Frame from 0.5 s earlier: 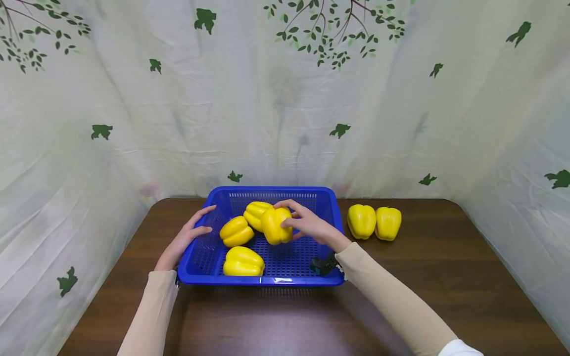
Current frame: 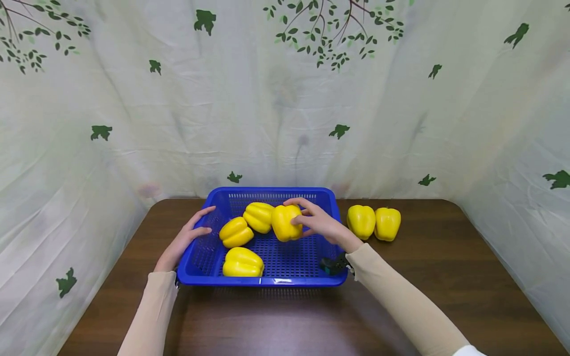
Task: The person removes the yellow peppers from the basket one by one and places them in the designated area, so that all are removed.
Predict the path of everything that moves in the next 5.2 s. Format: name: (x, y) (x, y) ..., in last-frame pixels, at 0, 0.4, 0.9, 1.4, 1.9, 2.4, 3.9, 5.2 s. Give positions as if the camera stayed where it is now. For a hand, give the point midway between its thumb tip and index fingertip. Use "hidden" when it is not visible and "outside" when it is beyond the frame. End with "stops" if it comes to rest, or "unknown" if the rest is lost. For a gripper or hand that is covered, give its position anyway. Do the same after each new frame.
golden yellow bell pepper: (287, 222) (299, 219) (310, 215) (322, 212) (339, 209) (353, 208) (395, 210) (418, 214)
right hand: (279, 212) (291, 208) (303, 204) (316, 201) (333, 197) (349, 198) (394, 197) (418, 201)

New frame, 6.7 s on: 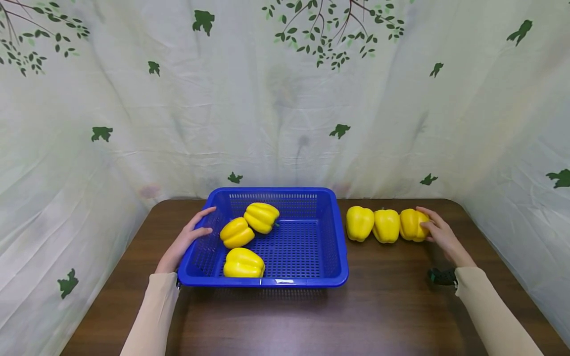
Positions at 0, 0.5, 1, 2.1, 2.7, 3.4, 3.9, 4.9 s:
right hand: (411, 213) (414, 214) (421, 210) (392, 202) (362, 201) (345, 201) (334, 200) (294, 203)

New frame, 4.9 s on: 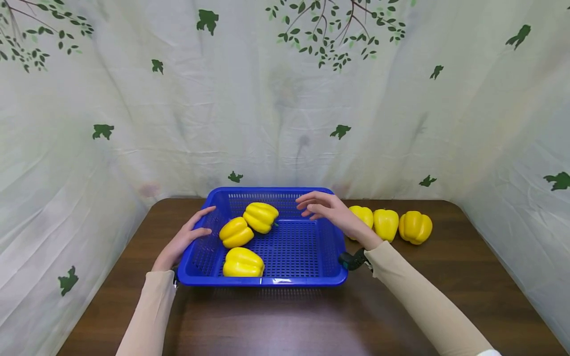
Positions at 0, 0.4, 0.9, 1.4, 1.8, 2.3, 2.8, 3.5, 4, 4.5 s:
large yellow bell pepper: (243, 263) (243, 263) (243, 263) (243, 263) (243, 263) (243, 263) (245, 262) (257, 255) (263, 239) (277, 230)
right hand: (294, 203) (280, 209) (263, 224) (248, 239) (240, 249) (231, 257) (234, 258) (247, 247) (255, 230) (270, 220)

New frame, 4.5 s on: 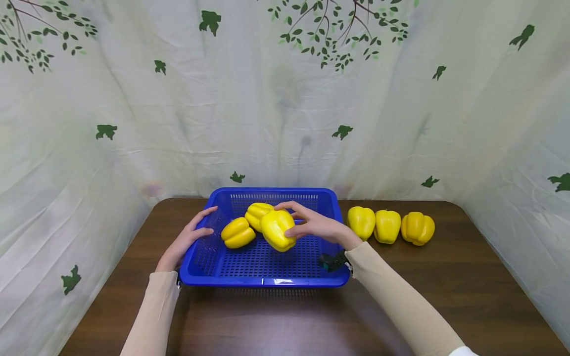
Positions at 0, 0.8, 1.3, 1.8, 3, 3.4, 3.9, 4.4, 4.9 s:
large yellow bell pepper: (279, 230) (299, 222) (309, 217) (321, 214) (350, 216) (358, 219) (364, 226) (367, 235) (366, 249)
right hand: (271, 221) (293, 213) (303, 209) (317, 204) (347, 207) (354, 211) (361, 219) (364, 226) (364, 239)

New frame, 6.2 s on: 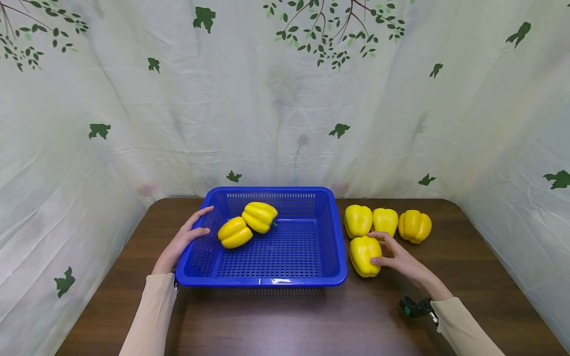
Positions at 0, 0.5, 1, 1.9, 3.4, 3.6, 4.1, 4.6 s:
right hand: (361, 246) (362, 246) (367, 239) (358, 222) (292, 206) (283, 208) (270, 209) (260, 212)

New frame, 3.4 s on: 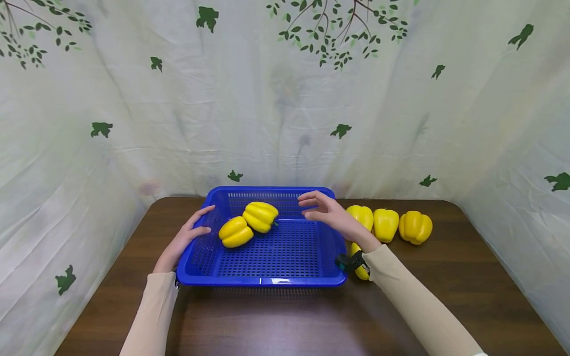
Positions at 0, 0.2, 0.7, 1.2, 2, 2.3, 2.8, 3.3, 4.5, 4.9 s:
right hand: (294, 206) (285, 207) (271, 209) (261, 212) (256, 219) (257, 217) (260, 216) (263, 212) (260, 207) (264, 205)

